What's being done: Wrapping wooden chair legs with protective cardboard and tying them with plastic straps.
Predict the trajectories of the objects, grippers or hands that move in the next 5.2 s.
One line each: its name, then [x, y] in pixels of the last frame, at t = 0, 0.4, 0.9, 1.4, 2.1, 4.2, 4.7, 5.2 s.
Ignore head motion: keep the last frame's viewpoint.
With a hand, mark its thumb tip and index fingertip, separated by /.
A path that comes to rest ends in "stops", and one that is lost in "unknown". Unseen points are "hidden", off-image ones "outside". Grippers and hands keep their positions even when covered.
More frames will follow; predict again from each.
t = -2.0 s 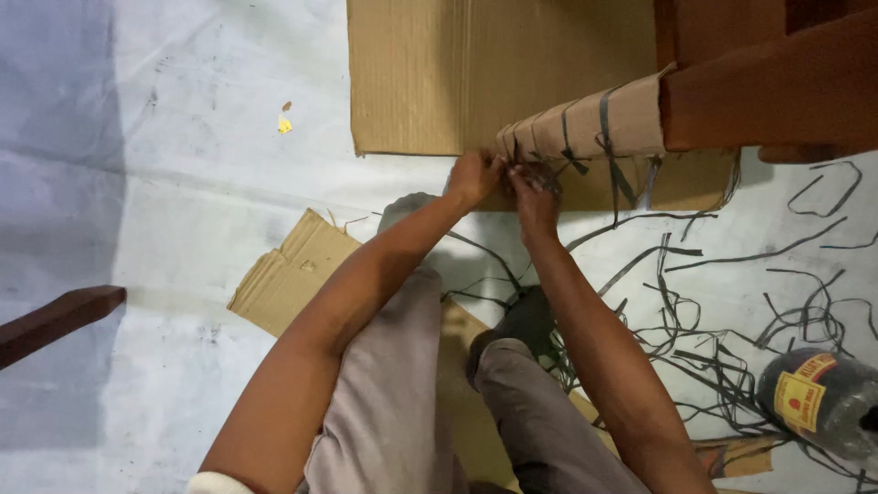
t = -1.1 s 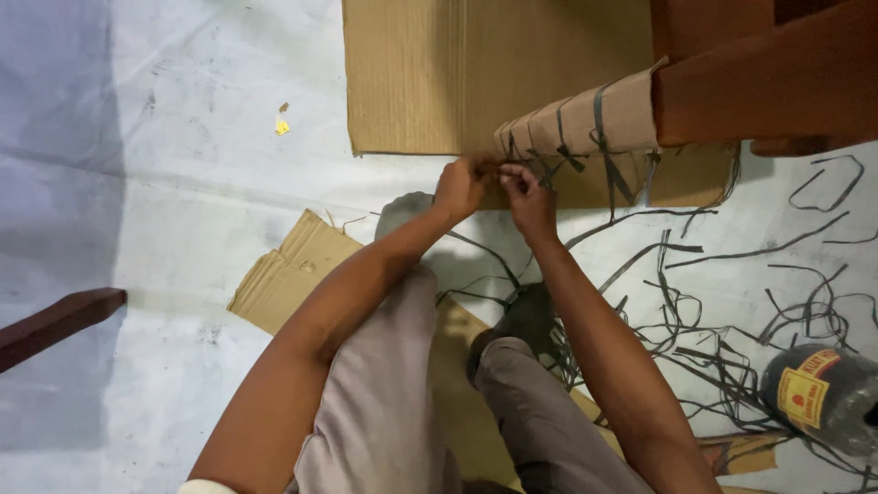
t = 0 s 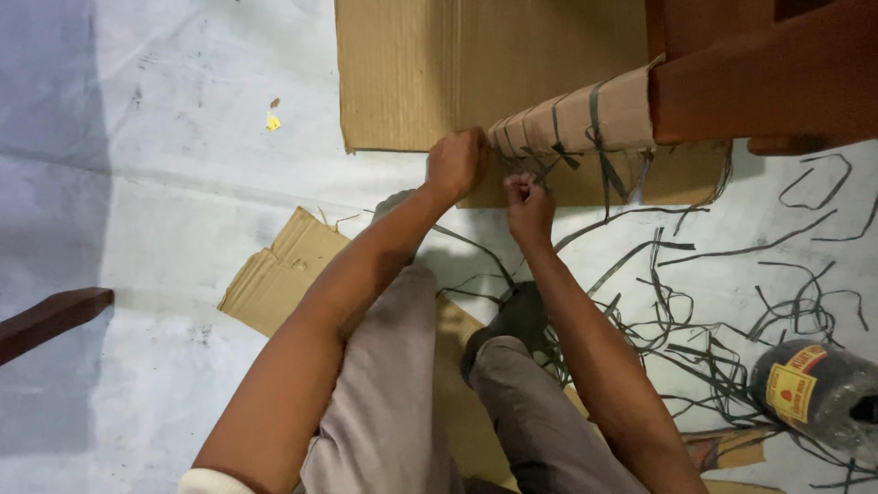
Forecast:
wooden chair with cardboard-wrapped legs: [730, 75] [730, 75] [730, 75] [730, 75] [730, 75] outside outside outside
black plastic strap: [499, 156] [501, 159] [542, 176] [542, 176] [542, 176] hidden hidden hidden
large flat cardboard sheet: [497, 80] [497, 80] [497, 80] [497, 80] [497, 80] [497, 80] [568, 91] [547, 126]
left hand: [486, 145]/[481, 145] [486, 150]/[482, 150] [472, 189]/[484, 159] [392, 201]/[390, 200] [219, 247]/[223, 233] unknown
right hand: [507, 180]/[510, 184] [500, 197]/[504, 199] [489, 232]/[492, 225] [494, 263]/[498, 244] [558, 265]/[543, 257] [734, 268]/[838, 244] outside outside

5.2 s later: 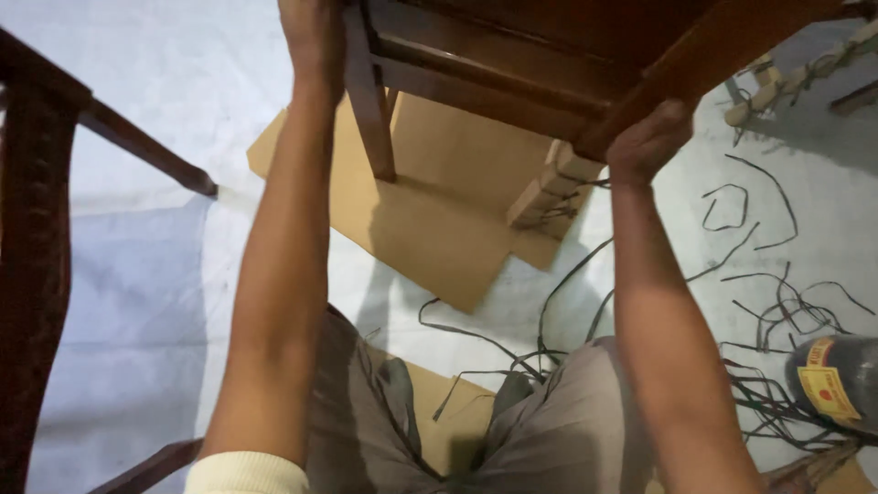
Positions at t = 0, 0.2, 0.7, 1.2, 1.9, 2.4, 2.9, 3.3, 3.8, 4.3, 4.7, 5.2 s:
wooden chair with cardboard-wrapped legs: [542, 62] [527, 58] [523, 57] [521, 57] [555, 59] [574, 29] [586, 51] [560, 77] [515, 84] stops
large flat cardboard sheet: [439, 185] [431, 181] [429, 175] [428, 175] [458, 168] [452, 145] [454, 149] [463, 154] stops
right hand: [678, 107]/[679, 65] [687, 86]/[680, 50] [621, 85]/[665, 67] [591, 83]/[646, 61] [735, 67]/[753, 50] [653, 75]/[651, 61] [662, 82]/[668, 66] [697, 97]/[704, 83] [669, 264]/[662, 264] [586, 326]/[590, 332] [578, 350]/[582, 354] [574, 328]/[572, 324]

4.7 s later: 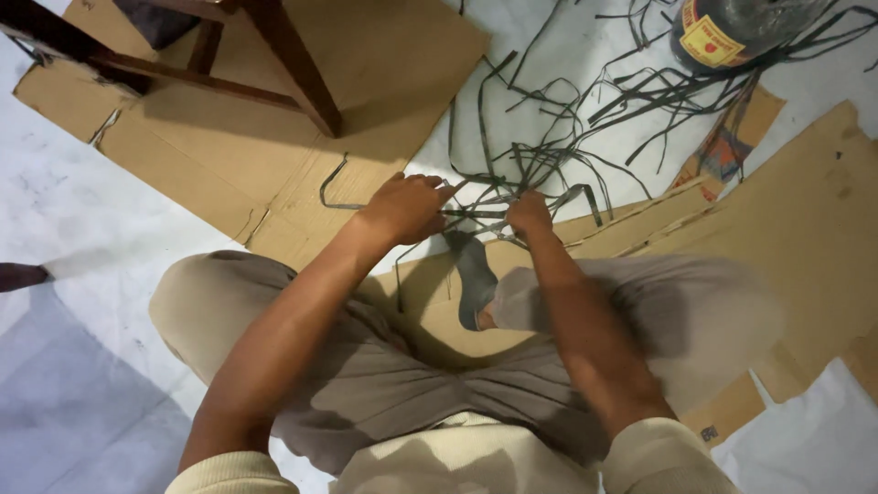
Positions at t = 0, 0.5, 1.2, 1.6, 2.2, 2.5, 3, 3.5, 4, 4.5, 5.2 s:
curled cardboard sleeve: [645, 220] [645, 220] [645, 220] [645, 220] [625, 212] [632, 212] [694, 146] [492, 102] [167, 135] [60, 71] [22, 182]
black plastic strap: [579, 189] [579, 189] [574, 186] [581, 216] [575, 213] [576, 201] [611, 178] [543, 130] [436, 99] [404, 73] [329, 134]
left hand: [441, 223]/[449, 193] [440, 226]/[449, 199] [457, 224]/[463, 202] [457, 229]/[468, 204] [459, 222]/[467, 201] [459, 223]/[473, 199] [462, 211]/[471, 191] [446, 199]/[460, 118] [289, 155]/[314, 94] [263, 194]/[263, 113] [269, 152]/[229, 112]
right hand: [511, 202]/[518, 202] [488, 196]/[485, 192] [519, 175]/[520, 171] [579, 216]/[580, 215] [548, 215]/[557, 197] [563, 209]/[572, 194] [587, 177]/[607, 171] [521, 154]/[531, 135] [423, 116]/[420, 122] outside [313, 164]/[305, 133]

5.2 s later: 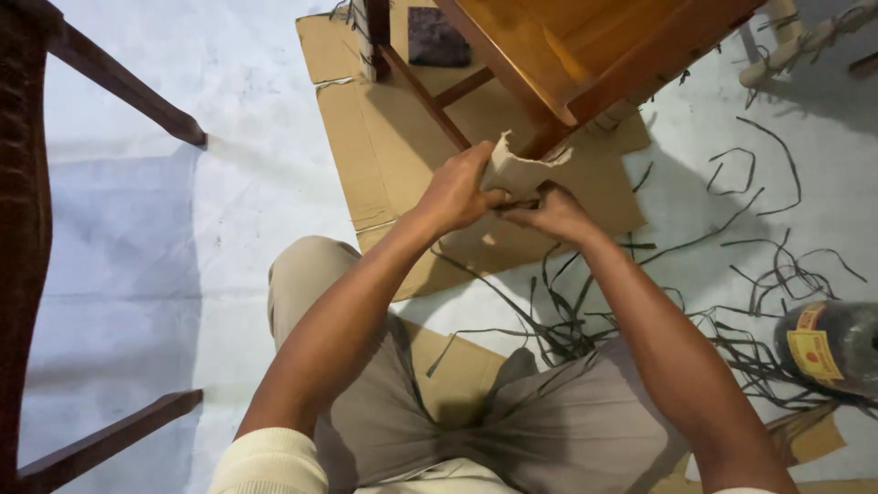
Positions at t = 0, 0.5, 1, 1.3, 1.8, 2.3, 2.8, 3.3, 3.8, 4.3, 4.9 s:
curled cardboard sleeve: [519, 172] [504, 164] [510, 167] [512, 173] [514, 180] [501, 183] [505, 186] [509, 185] [517, 185] [514, 184] [508, 185]
black plastic strap: [528, 204] [527, 184] [543, 188] [534, 192] [534, 199] [538, 212] [569, 170] [523, 211] [526, 211] [540, 215] [548, 190]
left hand: [508, 198]/[501, 151] [497, 186]/[486, 127] [529, 181]/[505, 112] [540, 176]/[514, 121] [545, 189]/[538, 143] [532, 185]/[521, 157] [538, 184]/[526, 154] [540, 180]/[532, 157] [547, 193]/[536, 152] [548, 195]/[531, 152] [498, 206]/[487, 184]
right hand: [505, 218]/[511, 190] [513, 193]/[527, 177] [530, 185]/[536, 155] [523, 192]/[532, 161] [517, 197]/[530, 167] [526, 239]/[540, 211] [582, 182]/[575, 179] [503, 229]/[514, 197] [503, 200]/[512, 181] [505, 210]/[515, 182] [524, 194]/[537, 169]

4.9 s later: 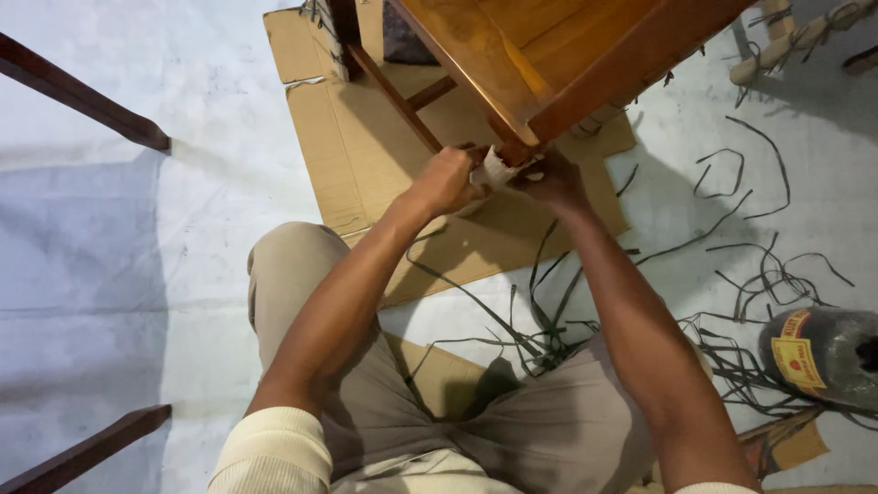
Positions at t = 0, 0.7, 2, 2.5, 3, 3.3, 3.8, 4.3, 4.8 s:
curled cardboard sleeve: [491, 173] [496, 169] [497, 167] [498, 167] [490, 161] [488, 159] [489, 158] [498, 153] [501, 154]
black plastic strap: [532, 178] [519, 194] [552, 198] [599, 168] [702, 289] hidden hidden hidden hidden
thin black plastic strap: [436, 342] [436, 342] [436, 342] [436, 342] [436, 342] [436, 342] [436, 342] [463, 327] [486, 305]
left hand: [483, 195]/[471, 173] [492, 185]/[493, 123] [504, 186]/[507, 132] [502, 190]/[507, 136] [494, 179]/[501, 134] [492, 174]/[497, 128] [494, 175]/[498, 130] [498, 173]/[503, 123] [501, 172]/[503, 132]
right hand: [509, 183]/[521, 158] [487, 196]/[497, 166] [541, 168]/[529, 145] [632, 182]/[633, 187] [711, 281]/[743, 289] [621, 293]/[628, 276] [495, 331]/[496, 304] [481, 328]/[474, 317] [500, 275]/[499, 277]

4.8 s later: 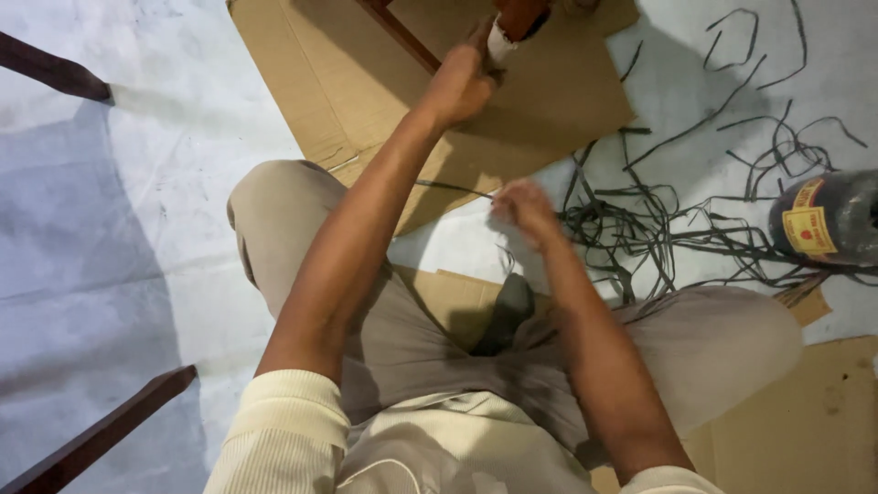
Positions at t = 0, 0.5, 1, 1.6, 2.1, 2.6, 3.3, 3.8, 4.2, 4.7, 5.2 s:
curled cardboard sleeve: [498, 49] [492, 40] [494, 39] [473, 65] [474, 50] [480, 43] stops
thin black plastic strap: [499, 220] [570, 47] outside outside outside outside outside [483, 2] outside outside outside
left hand: [500, 71]/[500, 19] [496, 64]/outside [493, 65]/outside [454, 21]/[469, 18] [445, 38]/[454, 47] [464, 49]/[466, 55] [468, 67]/[467, 73] [483, 72]/[475, 78] [486, 92]/[478, 78] [472, 76]/[471, 73] [463, 48]/[462, 62]
right hand: [505, 194]/[504, 197] [571, 28]/[572, 19] [486, 53]/[502, 5] [476, 55]/[464, 55] [464, 43]/[485, 12] [484, 59]/[500, 31] [465, 104]/[463, 99] [495, 54]/[489, 49] [485, 59]/[484, 54] [487, 65]/[480, 57] [482, 59]/[486, 59]

